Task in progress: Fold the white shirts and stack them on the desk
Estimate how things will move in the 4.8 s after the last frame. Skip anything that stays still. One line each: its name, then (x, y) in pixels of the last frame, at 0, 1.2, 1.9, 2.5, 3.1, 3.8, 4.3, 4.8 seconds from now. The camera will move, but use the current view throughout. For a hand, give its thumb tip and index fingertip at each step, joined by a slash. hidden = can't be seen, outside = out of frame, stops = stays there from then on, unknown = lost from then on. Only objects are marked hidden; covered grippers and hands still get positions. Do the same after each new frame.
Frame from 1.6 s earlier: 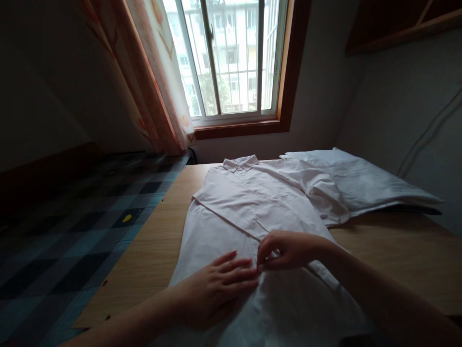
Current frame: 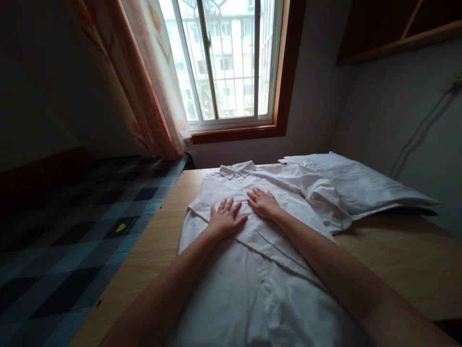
right hand: (248, 200)/(248, 192) (245, 189)/(245, 184) (257, 176)/(264, 172) (265, 175)/(263, 170) (277, 205)/(274, 198) (331, 214)/(338, 214) (340, 195)/(338, 192) (349, 196)/(351, 194)

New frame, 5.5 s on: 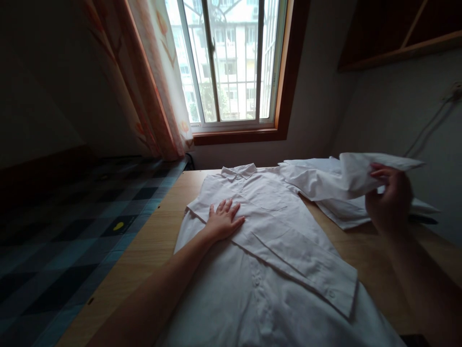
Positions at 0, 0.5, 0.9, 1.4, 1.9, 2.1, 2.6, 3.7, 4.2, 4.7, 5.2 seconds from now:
right hand: (367, 183)/(366, 168) (279, 252)/(263, 254) (306, 209)/(300, 212) (305, 214)/(303, 218) (305, 208)/(301, 206) (300, 204)/(300, 195) (295, 190)/(291, 189) (289, 190)/(283, 187) (269, 185)/(272, 182) (267, 178)/(271, 174) (266, 176)/(269, 176)

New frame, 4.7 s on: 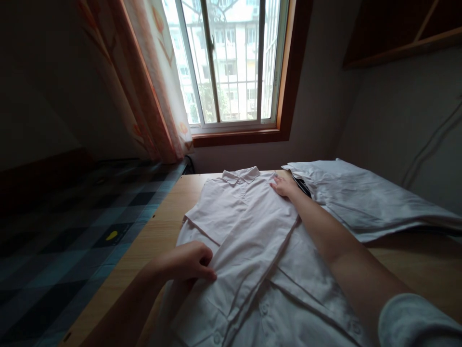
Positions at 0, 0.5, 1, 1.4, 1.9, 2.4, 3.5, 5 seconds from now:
left hand: (215, 279)/(199, 274) (214, 280)/(200, 275) (214, 281)/(199, 275) (215, 282)/(200, 275) (218, 285)/(201, 276) (199, 312)/(188, 293) (247, 263)/(252, 240) (249, 264)/(251, 237)
right hand: (271, 183)/(274, 178) (270, 181)/(272, 179) (266, 180)/(271, 175) (264, 185)/(265, 181) (238, 258)/(231, 235) (240, 279)/(227, 252) outside (276, 200)/(278, 192)

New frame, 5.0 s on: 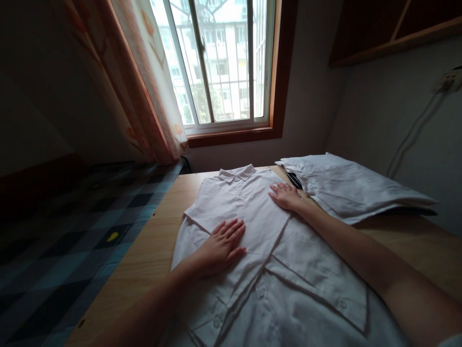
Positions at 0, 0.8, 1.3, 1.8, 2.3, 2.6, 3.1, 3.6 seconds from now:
left hand: (245, 251)/(247, 227) (247, 255)/(248, 229) (238, 201)/(233, 192) (225, 184)/(221, 179) (220, 180)/(216, 176) stops
right hand: (270, 193)/(271, 186) (270, 181)/(271, 178) (271, 181)/(271, 180) (270, 182)/(270, 180) (271, 182)/(271, 179) (263, 184)/(257, 180) (252, 177)/(254, 174) (258, 173)/(260, 171)

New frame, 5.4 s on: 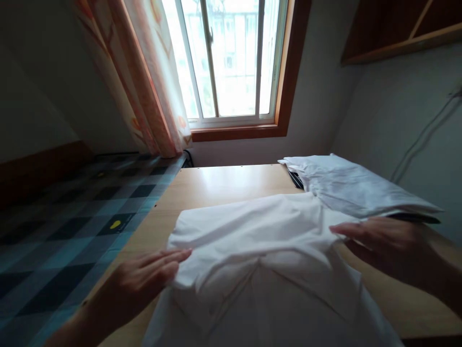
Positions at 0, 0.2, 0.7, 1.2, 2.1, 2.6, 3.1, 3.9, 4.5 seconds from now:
white collared shirt: (260, 265) (258, 277) (255, 273) (249, 239) (252, 263) (245, 239) (243, 240) stops
left hand: (171, 269)/(193, 257) (177, 302)/(201, 282) (193, 308)/(215, 279) (202, 247)/(221, 230) (193, 303)/(221, 279) (191, 254)/(213, 248) (196, 266)/(212, 264) (185, 197)/(177, 209) (185, 194)/(182, 201)
right hand: (344, 241)/(333, 235) (356, 283)/(329, 279) (325, 289)/(299, 260) (298, 237)/(282, 221) (335, 253)/(314, 250) (306, 244)/(290, 244) (310, 239)/(302, 242) (286, 178)/(289, 177) (287, 181)/(284, 177)

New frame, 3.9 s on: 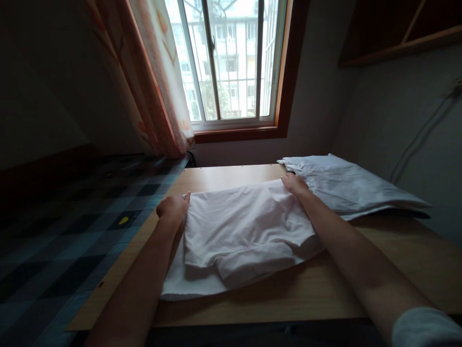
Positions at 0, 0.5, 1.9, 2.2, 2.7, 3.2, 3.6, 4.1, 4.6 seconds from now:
left hand: (189, 193)/(181, 204) (189, 191)/(185, 198) (187, 191)/(185, 198) (183, 190)/(182, 198) (185, 187)/(183, 195) (198, 198)/(186, 208) (189, 213)/(185, 219) (225, 202)/(225, 195) (241, 205)/(235, 195)
right hand: (283, 177)/(287, 175) (285, 179)/(282, 176) (284, 179)/(281, 177) (286, 178)/(283, 175) (285, 176)/(286, 174) (287, 187)/(291, 182) (295, 194)/(292, 186) (260, 194)/(255, 192) (248, 197)/(251, 190)

